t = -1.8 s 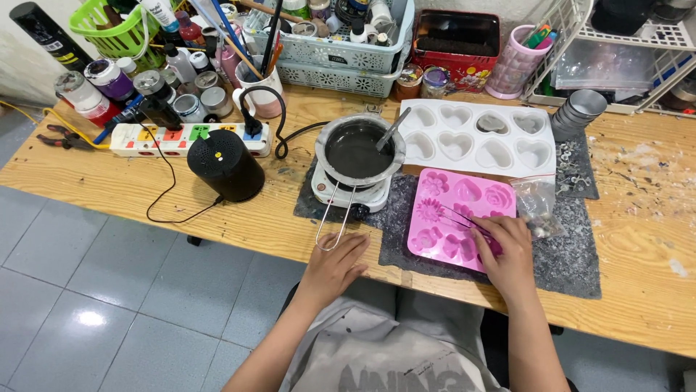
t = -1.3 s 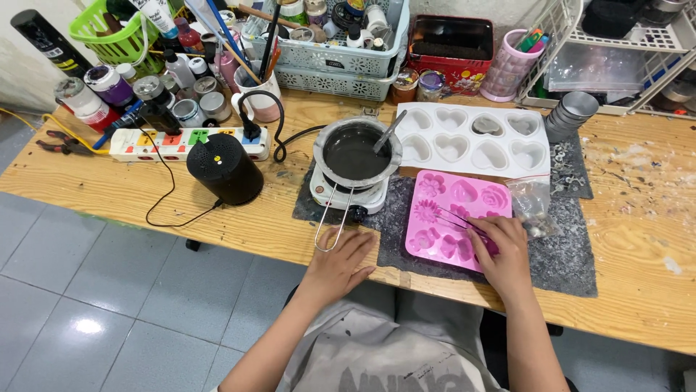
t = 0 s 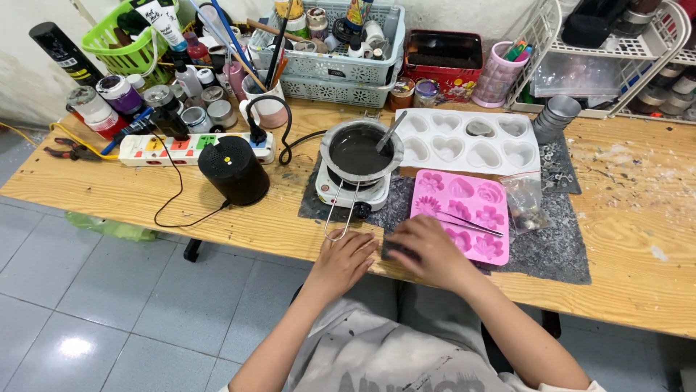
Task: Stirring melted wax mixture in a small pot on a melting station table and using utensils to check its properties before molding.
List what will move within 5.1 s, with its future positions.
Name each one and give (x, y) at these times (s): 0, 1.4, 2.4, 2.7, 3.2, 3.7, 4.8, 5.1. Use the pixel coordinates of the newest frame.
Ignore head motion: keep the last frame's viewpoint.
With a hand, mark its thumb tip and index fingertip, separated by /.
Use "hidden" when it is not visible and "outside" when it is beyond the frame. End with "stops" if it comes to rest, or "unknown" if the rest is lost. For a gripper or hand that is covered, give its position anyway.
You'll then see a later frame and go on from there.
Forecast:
metal spoon: (390, 132) (387, 132) (365, 126) (369, 149) (373, 147) (367, 130) (386, 152) (379, 149)
small round metal wick tab: hidden hidden hidden hidden (348, 149) hidden hidden (347, 163)
left hand: (371, 264)/(375, 243) (352, 144)/(353, 138) (363, 193)/(379, 205) (368, 194)/(384, 207) stops
right hand: (392, 256)/(390, 238) (396, 112)/(391, 116) (390, 122)/(385, 117) (382, 143)/(380, 141) (404, 126)/(393, 133) (393, 140)/(391, 135) (410, 132)/(400, 139) (418, 125)/(408, 134)

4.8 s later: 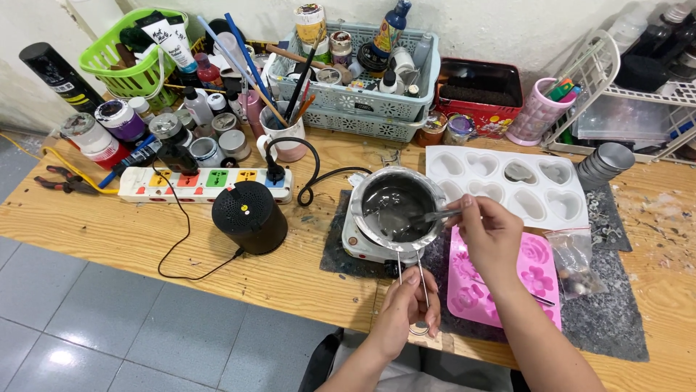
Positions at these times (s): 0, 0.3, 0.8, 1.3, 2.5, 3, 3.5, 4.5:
metal spoon: (433, 217) (424, 213) (429, 215) (431, 192) (410, 183) (408, 175) (405, 179) (391, 179)
metal tweezers: (535, 298) (535, 298) (535, 298) (535, 298) (535, 298) (524, 289) (448, 232) (528, 233)
small round metal wick tab: hidden (388, 229) (405, 232) (415, 211) (413, 211) (411, 209) (413, 216) (467, 213)
left hand: (413, 272)/(431, 291) (412, 271)/(432, 290) (416, 273)/(435, 286) (408, 273)/(426, 282) (432, 166)/(427, 167) (428, 156)/(422, 165) (427, 156)/(420, 164) (403, 175)/(395, 166)
right hand: (465, 200)/(451, 205) (476, 194)/(461, 200) (474, 193)/(458, 201) (477, 162)/(461, 172) (457, 145)/(457, 141) (507, 285)/(510, 276) (448, 227)/(449, 211) (518, 226)/(518, 220)

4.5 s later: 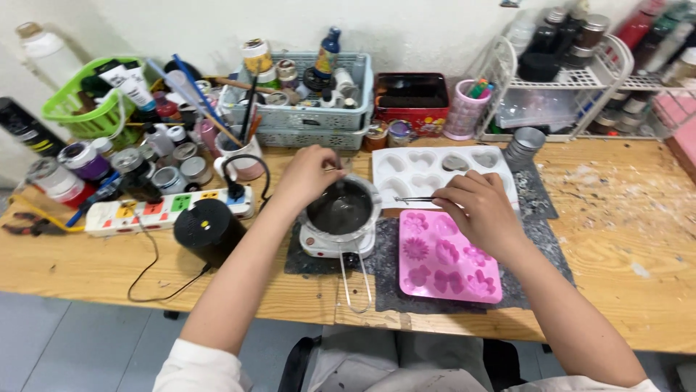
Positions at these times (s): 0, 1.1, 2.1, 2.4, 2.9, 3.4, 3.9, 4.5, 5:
metal spoon: (339, 183) (338, 173) (338, 173) (338, 173) (338, 173) (338, 173) (338, 173) (344, 178) (363, 185)
metal tweezers: (422, 199) (577, 183) (470, 237) stops
gray solid wax piece: (485, 159) (485, 159) (482, 156) (484, 155) (473, 152) (358, 201) (353, 201) (352, 210) hidden
left hand: (345, 176)/(337, 170) (344, 258)/(335, 236) (365, 280)/(379, 300) (370, 276)/(383, 294) (379, 276)/(393, 296) (376, 283)/(391, 298) stops
right hand: (438, 204)/(439, 200) (560, 188)/(563, 186) (472, 160)/(494, 160) (476, 160)/(497, 156) (471, 151)/(470, 147) (365, 195)/(367, 189) (356, 195)/(359, 191) (333, 158)/(339, 160) (372, 187)/(370, 178)

